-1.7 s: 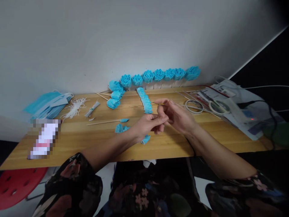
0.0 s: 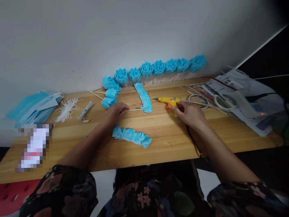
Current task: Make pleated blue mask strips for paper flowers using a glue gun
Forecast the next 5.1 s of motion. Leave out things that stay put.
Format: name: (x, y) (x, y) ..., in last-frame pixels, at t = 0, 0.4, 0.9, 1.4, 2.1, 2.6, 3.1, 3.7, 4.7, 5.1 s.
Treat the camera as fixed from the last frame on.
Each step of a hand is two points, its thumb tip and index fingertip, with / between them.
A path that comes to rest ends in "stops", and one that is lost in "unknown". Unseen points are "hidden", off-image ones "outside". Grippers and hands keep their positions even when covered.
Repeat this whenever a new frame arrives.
wooden skewer with blue tip: (132, 110) (130, 110) (129, 109) (124, 106) (122, 108) (122, 108) (123, 108) (123, 109) (124, 109) (122, 111)
yellow hot glue gun: (171, 102) (172, 103) (192, 92) (184, 97) (179, 100) (179, 99) (177, 98) (160, 90) (169, 90) (173, 95)
left hand: (127, 111)/(128, 111) (125, 112)/(128, 111) (125, 109)/(127, 110) (120, 108)/(124, 108) (121, 111)/(123, 108) (122, 112)/(124, 109) (122, 112)/(123, 108) (122, 112)/(122, 107) (122, 112)/(120, 116) (121, 112)/(119, 116)
right hand: (173, 107)/(175, 108) (177, 109)/(177, 108) (186, 100)/(185, 100) (181, 101)/(180, 106) (176, 104)/(177, 108) (177, 104)/(174, 104) (175, 102)/(173, 103) (161, 93)/(158, 95) (168, 92)/(170, 98) (176, 95)/(182, 101)

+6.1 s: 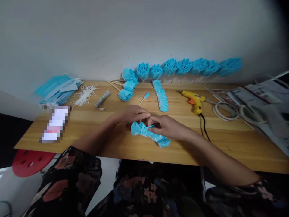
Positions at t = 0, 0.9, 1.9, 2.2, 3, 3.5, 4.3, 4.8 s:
pleated blue mask strip: (150, 133) (162, 132) (164, 130) (167, 131) (165, 134) (168, 131) (169, 129) (167, 135)
short blue pleated mask piece: hidden hidden hidden hidden hidden hidden (147, 129) (151, 125)
left hand: (150, 117)/(146, 123) (154, 123)/(154, 125) (159, 123)/(157, 123) (160, 125)/(157, 127) (159, 126)/(157, 126) (160, 132)/(157, 134) (151, 127)/(149, 127) (158, 122)/(154, 122)
right hand: (149, 130)/(149, 129) (160, 124)/(158, 126) (162, 120)/(158, 123) (161, 119)/(161, 125) (159, 127)/(156, 122) (163, 122)/(160, 121) (166, 120)/(162, 113) (167, 131)/(160, 123)

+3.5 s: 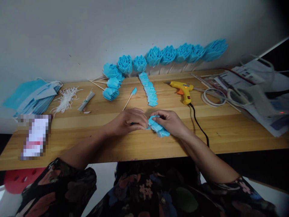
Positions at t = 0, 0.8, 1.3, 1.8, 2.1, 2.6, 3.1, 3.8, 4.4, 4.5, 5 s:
pleated blue mask strip: (157, 127) (158, 124) (156, 131) (160, 132) (156, 132) (151, 131) (155, 121) (145, 99) (136, 99) (133, 100) (156, 123)
short blue pleated mask piece: hidden (136, 127) (139, 123) (143, 123) (139, 123) (137, 122) (135, 119) stops
small blue and white mask petal: hidden hidden hidden hidden hidden hidden hidden hidden (158, 98) (165, 96) (165, 91)
left hand: (147, 130)/(146, 132) (141, 124)/(139, 124) (145, 118)/(143, 119) (144, 118)/(148, 110) (141, 116)/(146, 111) (139, 113)/(144, 108) (142, 111)/(141, 111) (144, 105)/(143, 104) (131, 94)/(132, 100) (131, 94)/(131, 102) (160, 125)/(159, 117)
right hand: (152, 117)/(150, 117) (154, 115)/(150, 108) (155, 127)/(149, 119) (153, 119)/(149, 120) (155, 117)/(151, 120) (152, 123)/(146, 112) (150, 112)/(148, 101) (141, 98)/(140, 93) (158, 96)/(155, 94) (165, 92)/(161, 90) (167, 88)/(163, 80)

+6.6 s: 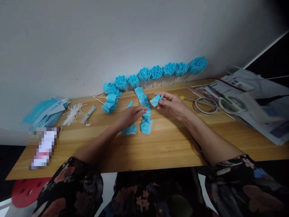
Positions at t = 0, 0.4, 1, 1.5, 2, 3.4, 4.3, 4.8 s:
pleated blue mask strip: (146, 125) (152, 137) stops
small blue and white mask petal: (156, 100) (157, 100) (150, 100) (151, 105) (149, 106) (149, 106) (152, 101) (146, 105)
left hand: (144, 111)/(148, 111) (139, 115)/(141, 116) (144, 112)/(141, 113) (145, 103)/(142, 109) (146, 104)/(144, 110) (147, 109)/(147, 110) (136, 95)/(137, 95) (145, 103)/(145, 103)
right hand: (158, 101)/(155, 95) (158, 100)/(156, 95) (152, 100)/(150, 96) (153, 105)/(150, 96) (153, 104)/(153, 101) (151, 110)/(154, 114) (153, 104)/(157, 109) (150, 108)/(152, 114)

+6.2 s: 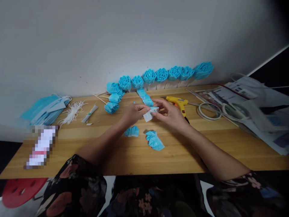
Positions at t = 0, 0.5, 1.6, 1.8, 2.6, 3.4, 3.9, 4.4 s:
small blue and white mask petal: (150, 114) (153, 113) (153, 118) (154, 115) (153, 104) (153, 104) (153, 104) (151, 103)
left hand: (150, 109)/(150, 113) (152, 109)/(150, 111) (152, 114)/(152, 117) (151, 110)/(149, 114) (152, 106)/(150, 107) (152, 106)/(152, 108) (152, 106)/(151, 108) (150, 105)/(145, 105)
right hand: (152, 113)/(151, 101) (158, 106)/(155, 106) (155, 112)/(155, 113) (159, 107)/(155, 98) (153, 113)/(150, 109) (156, 109)/(156, 110) (154, 108)/(157, 109) (161, 105)/(159, 96)

